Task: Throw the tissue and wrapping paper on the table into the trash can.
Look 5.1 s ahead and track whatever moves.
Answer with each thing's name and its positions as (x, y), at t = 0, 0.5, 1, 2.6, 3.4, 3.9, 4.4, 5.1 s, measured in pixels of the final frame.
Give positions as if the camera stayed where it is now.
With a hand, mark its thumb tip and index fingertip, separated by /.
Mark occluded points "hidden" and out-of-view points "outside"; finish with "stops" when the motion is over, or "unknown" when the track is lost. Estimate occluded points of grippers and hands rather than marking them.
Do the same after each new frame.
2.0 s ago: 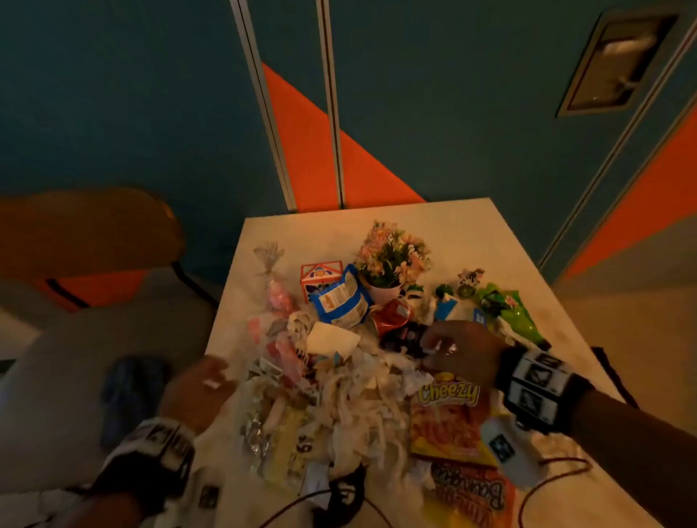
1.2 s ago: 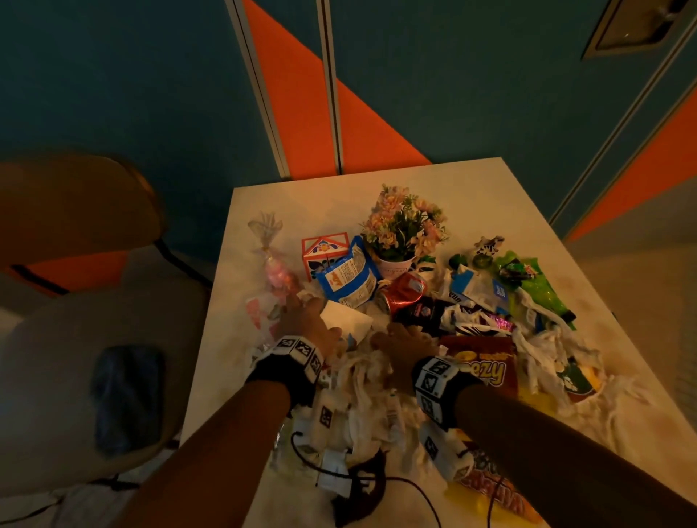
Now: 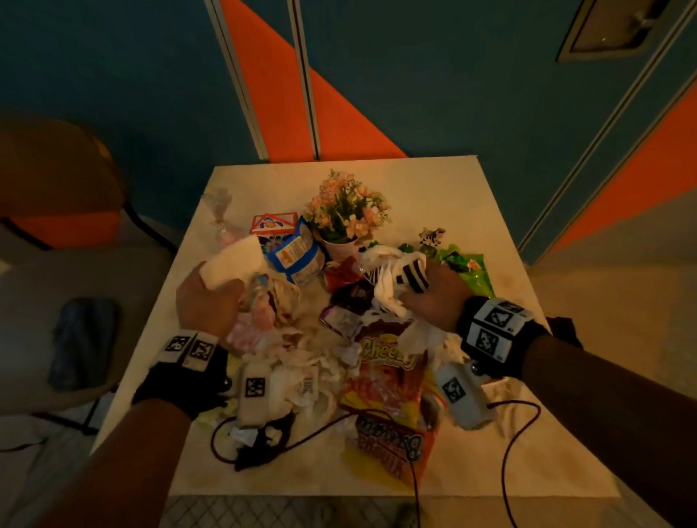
white paper cup with tissue scraps: (233, 263) (264, 236) (356, 144) hidden (615, 373) hidden hidden hidden
striped paper bunched with white tissue strips: (399, 277) (405, 273) (499, 219) (581, 359) (539, 362) stops
crumpled white tissue wad: (453, 336) (453, 336) (453, 336) (453, 336) (453, 333) (453, 332) (437, 338) (405, 281)
dark printed wrapper with tissue: (485, 363) (485, 363) (485, 363) (485, 363) (485, 362) (485, 362) (470, 359) (513, 304)
red and white plastic bag: (256, 324) (286, 335) (271, 347) stops
left hand: (236, 280)/(222, 267) (266, 252)/(253, 231) (356, 176)/(340, 153) (576, 353)/(561, 348) (577, 265)/(580, 262) (475, 332)/(469, 309) (440, 348)/(452, 331) (414, 283)/(413, 273)
right hand: (395, 292)/(417, 288) (397, 292)/(408, 274) (487, 232)/(499, 220) (605, 352)/(603, 349) (604, 319)/(601, 314) (500, 383)/(485, 330) (469, 379)/(465, 337) (517, 311)/(513, 301)

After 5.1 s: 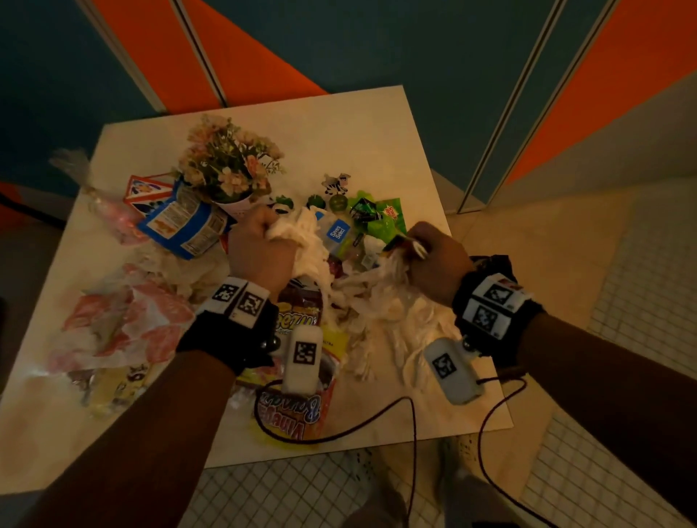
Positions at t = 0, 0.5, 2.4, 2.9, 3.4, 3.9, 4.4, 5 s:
crumpled white tissue wad: (302, 240) (320, 223) (492, 329) (489, 327) (489, 327) (489, 327) (489, 327) hidden
dark printed wrapper with tissue: (401, 253) (398, 230) (569, 323) (516, 307) (503, 304) (490, 302) stops
large bundle of shredded white tissue: (408, 321) (408, 321) (408, 321) (408, 321) (408, 321) (408, 327) (387, 313) (324, 218)
small white tissue scrap: hidden hidden hidden hidden hidden (418, 351) (406, 347) (427, 282)
left hand: (290, 242)/(286, 231) (305, 213)/(311, 206) (514, 303)/(494, 291) (528, 202)/(528, 197) (420, 218)/(421, 215) (395, 319)/(434, 282) (384, 294)/(394, 291) (312, 210)/(320, 184)
right hand: (410, 260)/(401, 250) (393, 228)/(397, 225) (595, 301)/(585, 298) (529, 289)/(532, 286) (480, 312)/(467, 281) (422, 367)/(400, 322) (417, 358)/(406, 351) (430, 276)/(425, 268)

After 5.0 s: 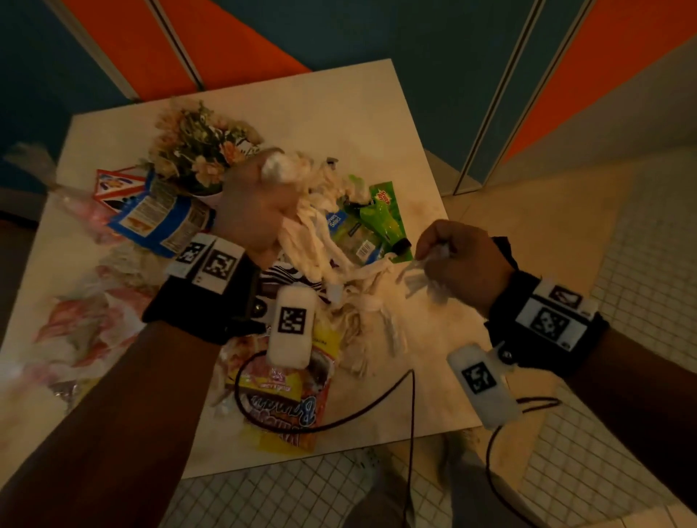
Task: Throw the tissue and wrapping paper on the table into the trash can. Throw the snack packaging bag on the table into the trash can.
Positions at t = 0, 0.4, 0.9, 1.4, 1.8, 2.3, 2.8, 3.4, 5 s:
large bundle of shredded white tissue: (308, 207) (335, 152) (576, 168) (538, 263) (521, 296) (490, 297) stops
small white tissue scrap: (425, 272) (471, 259) (595, 304) (609, 305) (590, 302) (531, 283) hidden hidden hidden
clear and blue Seven Select packaging: (346, 231) (346, 231) (346, 231) (346, 231) (346, 231) (346, 231) (346, 229) (345, 227) (315, 205)
green snack packet and crushed green bottle: (383, 218) (383, 218) (383, 218) (383, 218) (383, 218) (383, 218) (383, 218) (371, 207) (367, 218)
left hand: (294, 199)/(301, 169) (317, 162)/(334, 127) (553, 163)/(572, 144) (532, 245)/(526, 239) (516, 287)/(503, 278) (514, 199)/(512, 193) (402, 151)/(407, 147) (347, 216)/(309, 203) (300, 213)/(288, 218)
right hand: (427, 265)/(421, 257) (482, 245)/(482, 243) (603, 297)/(608, 296) (615, 299)/(618, 295) (592, 294)/(596, 292) (528, 274)/(523, 272) (482, 214)/(477, 200) (371, 225)/(384, 195) (370, 215)/(380, 202)

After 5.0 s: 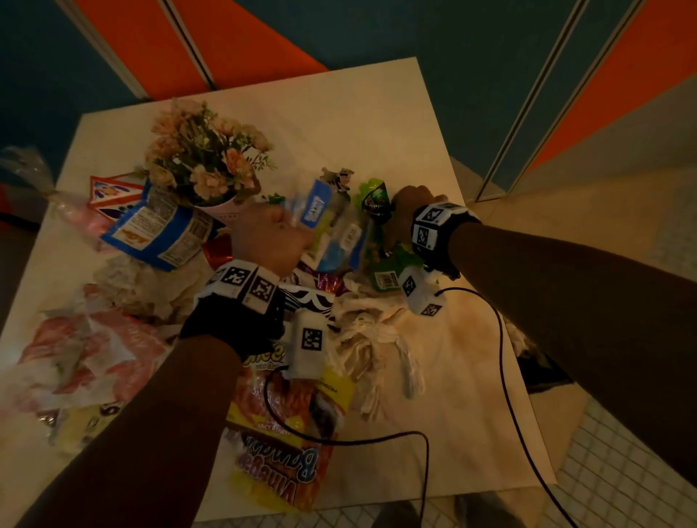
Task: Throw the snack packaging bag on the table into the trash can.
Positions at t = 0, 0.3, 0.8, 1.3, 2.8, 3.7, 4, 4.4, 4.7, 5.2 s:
clear and blue Seven Select packaging: (326, 223) (306, 209) (390, 181) (558, 223) hidden hidden hidden hidden hidden hidden
green snack packet and crushed green bottle: (383, 234) (394, 221) (458, 207) (624, 281) (551, 363) hidden hidden (511, 330) stops
left hand: (308, 231)/(294, 237) (286, 220)/(266, 224) (348, 166)/(347, 158) (528, 199)/(538, 191) unknown
right hand: (387, 232)/(398, 217) (405, 215)/(416, 194) (491, 192)/(507, 161) (681, 275)/outside (583, 341)/(588, 338) unknown

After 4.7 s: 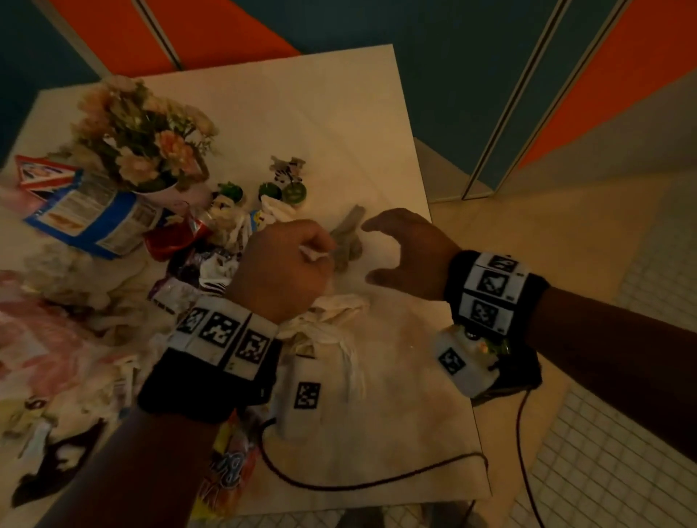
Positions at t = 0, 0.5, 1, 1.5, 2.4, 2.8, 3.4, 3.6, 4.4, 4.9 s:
zebra-striped wrapping paper: (219, 272) (219, 272) (219, 272) (219, 272) (219, 272) (261, 312) (249, 304) (235, 283) (169, 187) (314, 196)
torn white tissue strips: (332, 310) (332, 310) (332, 310) (332, 310) (309, 299) (296, 306) (308, 286) (308, 266) (342, 253) (487, 271)
left hand: (331, 252)/(336, 245) (416, 307)/(428, 286) (433, 361)/(444, 342) (448, 411)/(459, 395) (255, 342)/(222, 277) (246, 295)/(252, 243) (242, 300)/(257, 280) (229, 273)/(237, 256) (162, 178)/(168, 141) (303, 208)/(305, 200)
right hand: (366, 276)/(365, 226) (395, 289)/(395, 237) (394, 298)/(390, 249) (407, 326)/(403, 268) (315, 337)/(319, 262) (299, 333)/(290, 268) (314, 297)/(314, 272) (315, 284)/(317, 263) (362, 245)/(336, 229) (519, 245)/(495, 242)

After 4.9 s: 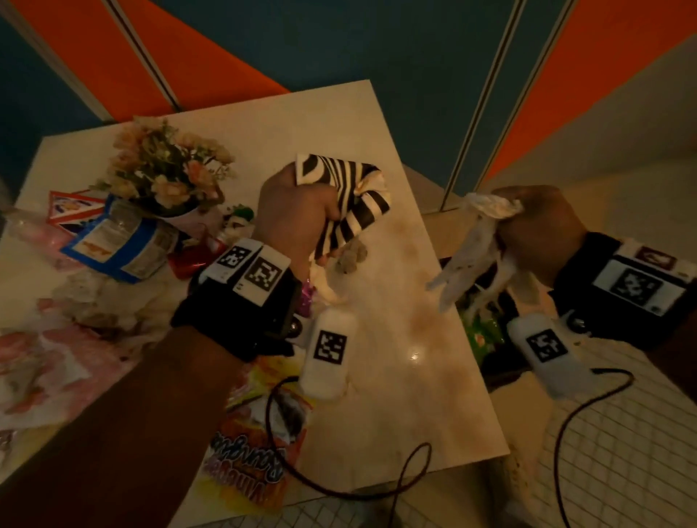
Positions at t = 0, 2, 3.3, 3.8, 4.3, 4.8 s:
zebra-striped wrapping paper: (346, 196) (472, 326) hidden hidden hidden hidden
torn white tissue strips: (481, 248) (480, 304) (480, 304) (480, 304) hidden hidden
thin crumpled white tissue: (328, 350) (328, 350) (328, 350) (328, 360) (328, 313) (333, 293)
red and yellow Cheezy snack bag: (237, 368) (237, 368) (237, 368) (247, 369) (258, 369) (225, 322)
left hand: (331, 210)/(336, 202) (483, 328)/(458, 327) (255, 279)/(240, 273) (292, 343)/(237, 301) (249, 324)/(225, 291) (199, 278)/(207, 244)
right hand: (502, 227)/(485, 224) (506, 289)/(493, 274) (327, 351)/(316, 296) (304, 340)/(298, 277) (335, 295)/(319, 282) (340, 254)/(327, 257)

